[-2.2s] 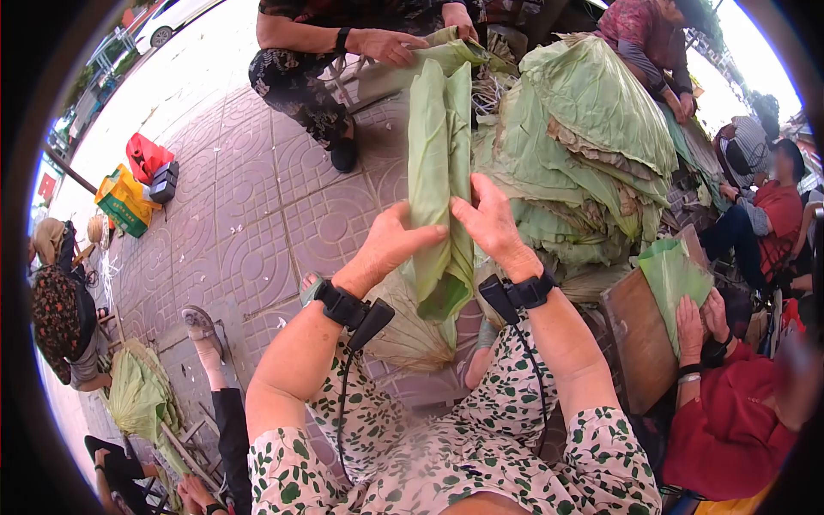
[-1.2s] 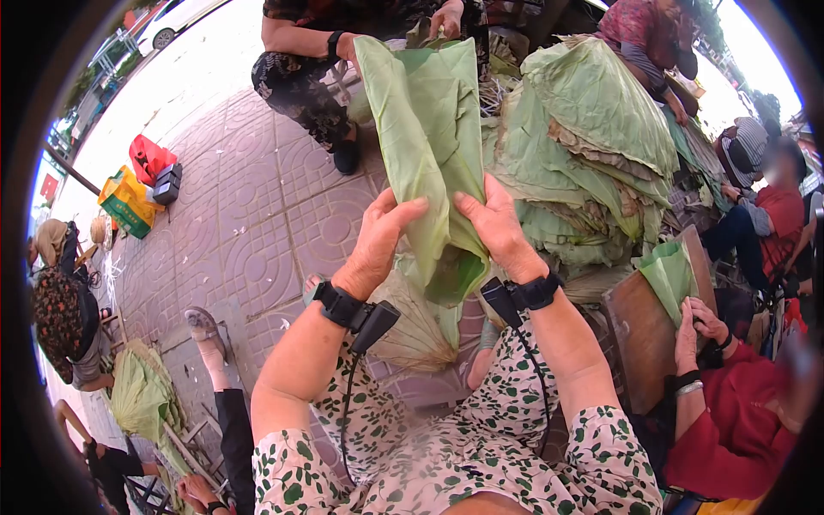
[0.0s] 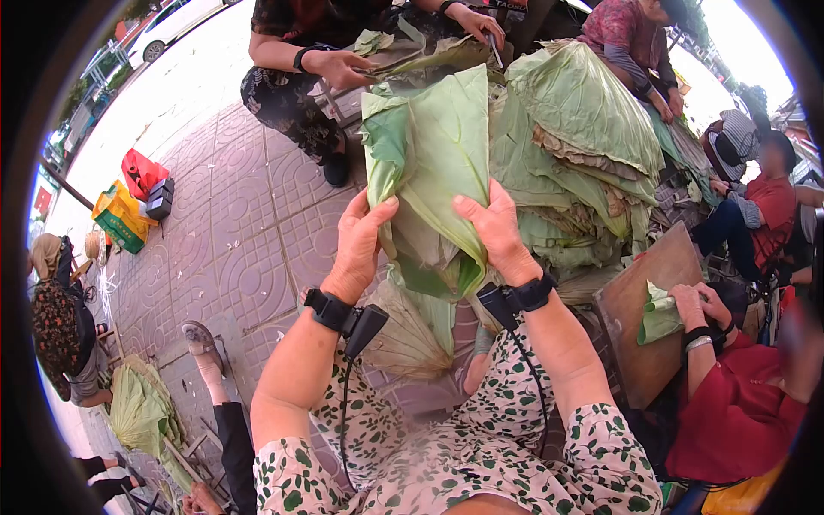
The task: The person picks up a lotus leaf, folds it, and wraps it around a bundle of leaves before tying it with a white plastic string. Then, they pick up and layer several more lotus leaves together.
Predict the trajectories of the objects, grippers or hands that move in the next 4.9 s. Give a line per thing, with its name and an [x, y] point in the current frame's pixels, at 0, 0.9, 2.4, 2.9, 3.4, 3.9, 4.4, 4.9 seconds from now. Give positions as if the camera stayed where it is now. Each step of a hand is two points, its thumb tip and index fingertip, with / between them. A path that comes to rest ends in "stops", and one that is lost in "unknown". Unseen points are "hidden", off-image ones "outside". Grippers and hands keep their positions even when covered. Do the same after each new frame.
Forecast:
left hand: [393, 201]/[389, 183] [403, 211]/[399, 196] [400, 211]/[394, 192] [400, 217]/[395, 198] [402, 222]/[400, 206] [407, 226]/[403, 211] [409, 229]/[407, 212] [410, 232]/[408, 217]
right hand: [458, 196]/[456, 176] [442, 218]/[456, 187] [454, 202]/[465, 169] [458, 203]/[467, 174] [456, 206]/[463, 177] [456, 212]/[466, 182] stops

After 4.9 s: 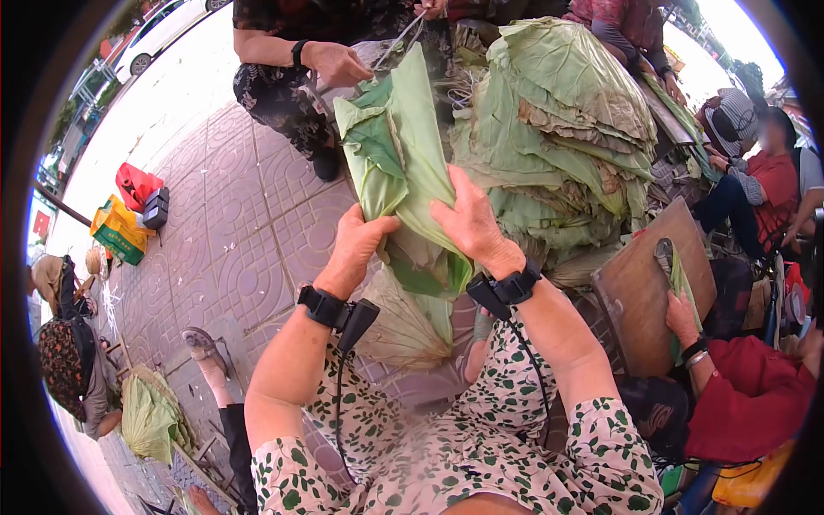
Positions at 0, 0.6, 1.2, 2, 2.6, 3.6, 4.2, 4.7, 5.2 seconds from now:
layered green lotus leaf bundle: [400, 170] [406, 185] [408, 180] [395, 182] [382, 185] [390, 183] [390, 183] [392, 186] [392, 192]
left hand: [392, 220]/[390, 205] [404, 229]/[401, 219] [407, 223]/[402, 209] [371, 192]/[370, 182] [360, 189]/[361, 180] [371, 192]/[374, 182] [371, 194]/[372, 184] [374, 195]/[373, 185] [377, 198]/[375, 187]
right hand: [435, 202]/[442, 168] [426, 216]/[425, 181] [434, 207]/[437, 174] [422, 196]/[436, 163] [409, 226]/[430, 165] [431, 194]/[437, 165] [430, 193]/[438, 164] [428, 196]/[437, 165] [428, 200]/[435, 166]

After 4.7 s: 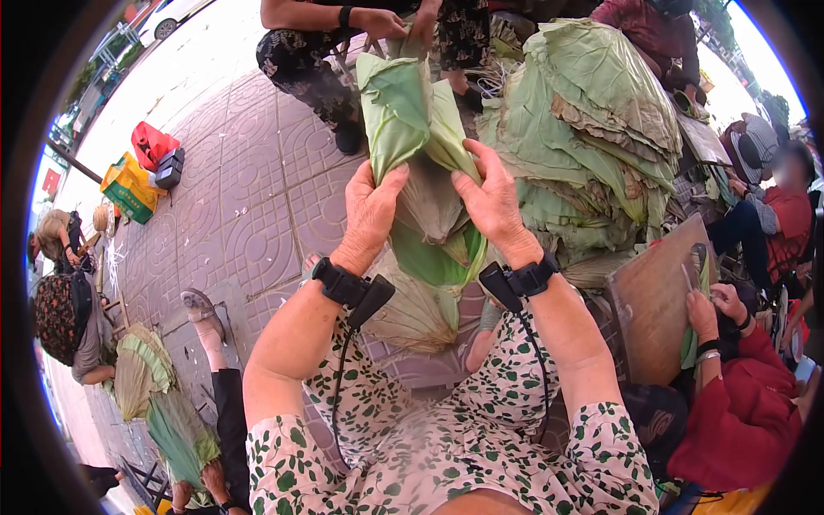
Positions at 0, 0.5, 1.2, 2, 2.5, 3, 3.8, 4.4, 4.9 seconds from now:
layered green lotus leaf bundle: [421, 160] [420, 166] [424, 182] [427, 180] [423, 177] [425, 182] [433, 200] stops
left hand: [402, 166]/[402, 157] [405, 170]/[403, 159] [415, 183]/[411, 173] [415, 180]/[411, 169] [410, 179]/[405, 167] [414, 184]/[410, 173] [425, 206]/[423, 194] stops

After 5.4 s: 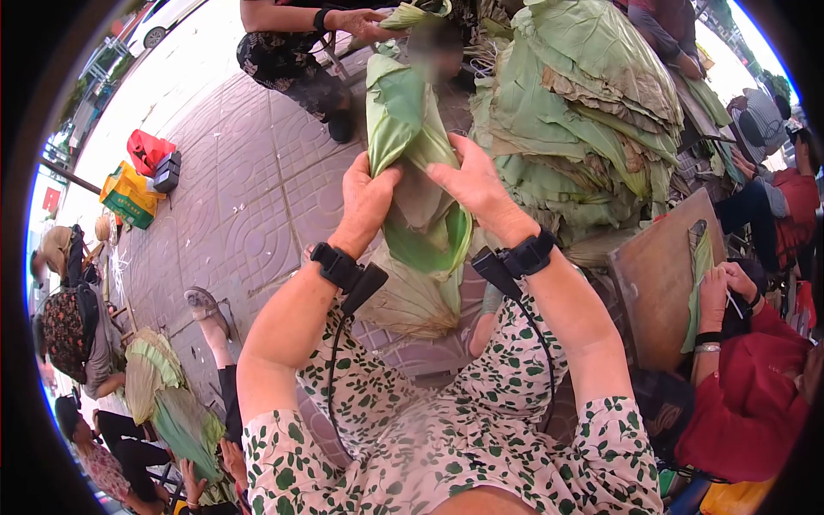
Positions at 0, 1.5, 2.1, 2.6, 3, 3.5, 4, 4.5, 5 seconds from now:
layered green lotus leaf bundle: [412, 162] [424, 162] [423, 143] [413, 146] [413, 159] [420, 143] [402, 139] [397, 125] [474, 88]
left hand: [398, 165]/[395, 152] [388, 154]/[396, 150] [372, 140]/[393, 142] [407, 161]/[410, 161] [423, 180]/[423, 174] [394, 155]/[400, 144] [392, 156]/[387, 132] [379, 143]/[373, 118] [363, 136]/[375, 126]
right hand: [430, 170]/[442, 136] [463, 129]/[450, 127] [453, 138]/[449, 124] [434, 168]/[442, 141] [435, 184]/[435, 156] [453, 132]/[441, 124] [420, 157]/[432, 135] [428, 158]/[417, 142] [550, 118]/[553, 92]

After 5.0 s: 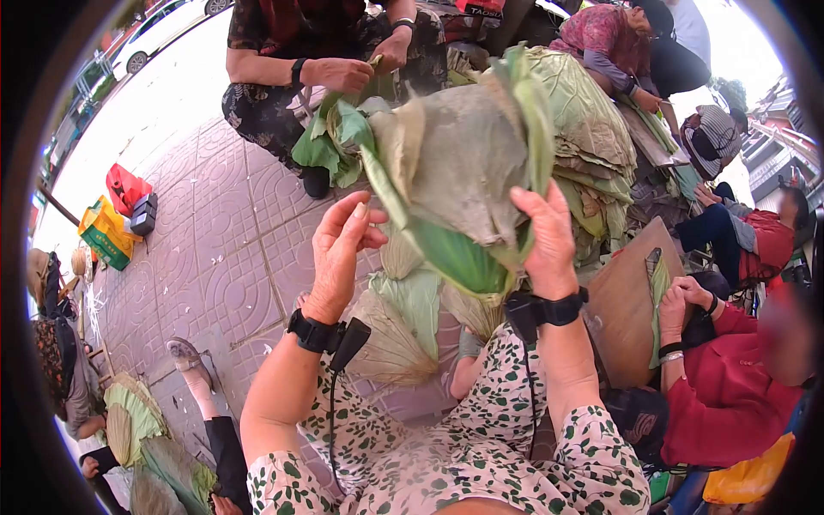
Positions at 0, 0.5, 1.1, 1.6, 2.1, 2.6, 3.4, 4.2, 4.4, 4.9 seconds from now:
layered green lotus leaf bundle: [457, 167] [764, 156] [554, 98] [558, 108] stops
left hand: [361, 209]/[369, 198] [365, 241]/[366, 226] [403, 249]/[407, 234] [489, 295]/[491, 288] [440, 381]/[442, 375] [423, 392]/[425, 386] [311, 328]/[310, 313] [413, 293]/[417, 286] [418, 291]/[420, 286] [403, 292]/[403, 286]
right hand: [520, 192]/[522, 166] [699, 137]/[720, 130] [589, 154]/[590, 122] [548, 347]/[534, 318] [546, 435]/[562, 393] [539, 432]/[553, 393] [569, 353]/[568, 323] [744, 439]/[757, 414] [757, 449]/[773, 410] [543, 348]/[544, 321]

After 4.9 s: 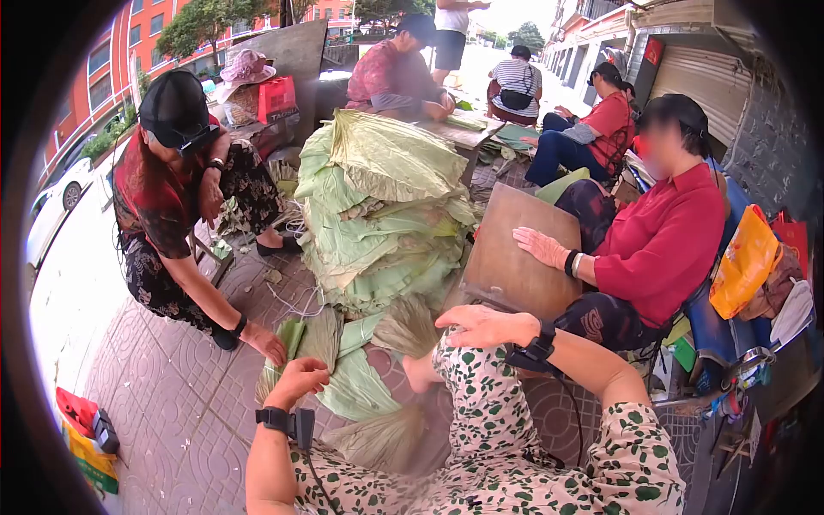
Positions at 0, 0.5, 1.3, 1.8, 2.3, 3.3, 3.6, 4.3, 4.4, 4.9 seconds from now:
dried brown lotus leaf: [376, 440] [376, 440] [371, 440] [358, 392] [343, 373] [346, 378] [349, 371] [320, 355] [328, 360] [346, 305]
left hand: [327, 374]/[327, 370] [314, 386]/[309, 382] [394, 425]/[382, 415] [356, 394]/[353, 386] [324, 375]/[319, 358] [324, 367]/[331, 364] [331, 370]/[338, 364] [349, 392]/[357, 361] [355, 397]/[363, 367] [369, 415]/[360, 413]
right hand: [450, 340]/[438, 323] [454, 337]/[446, 323] [453, 332]/[446, 321] [456, 334]/[448, 322] [380, 374]/[360, 351] [355, 380]/[340, 358] [363, 351]/[356, 319] [358, 347]/[343, 341] [364, 356]/[347, 344] [370, 297]/[357, 280]

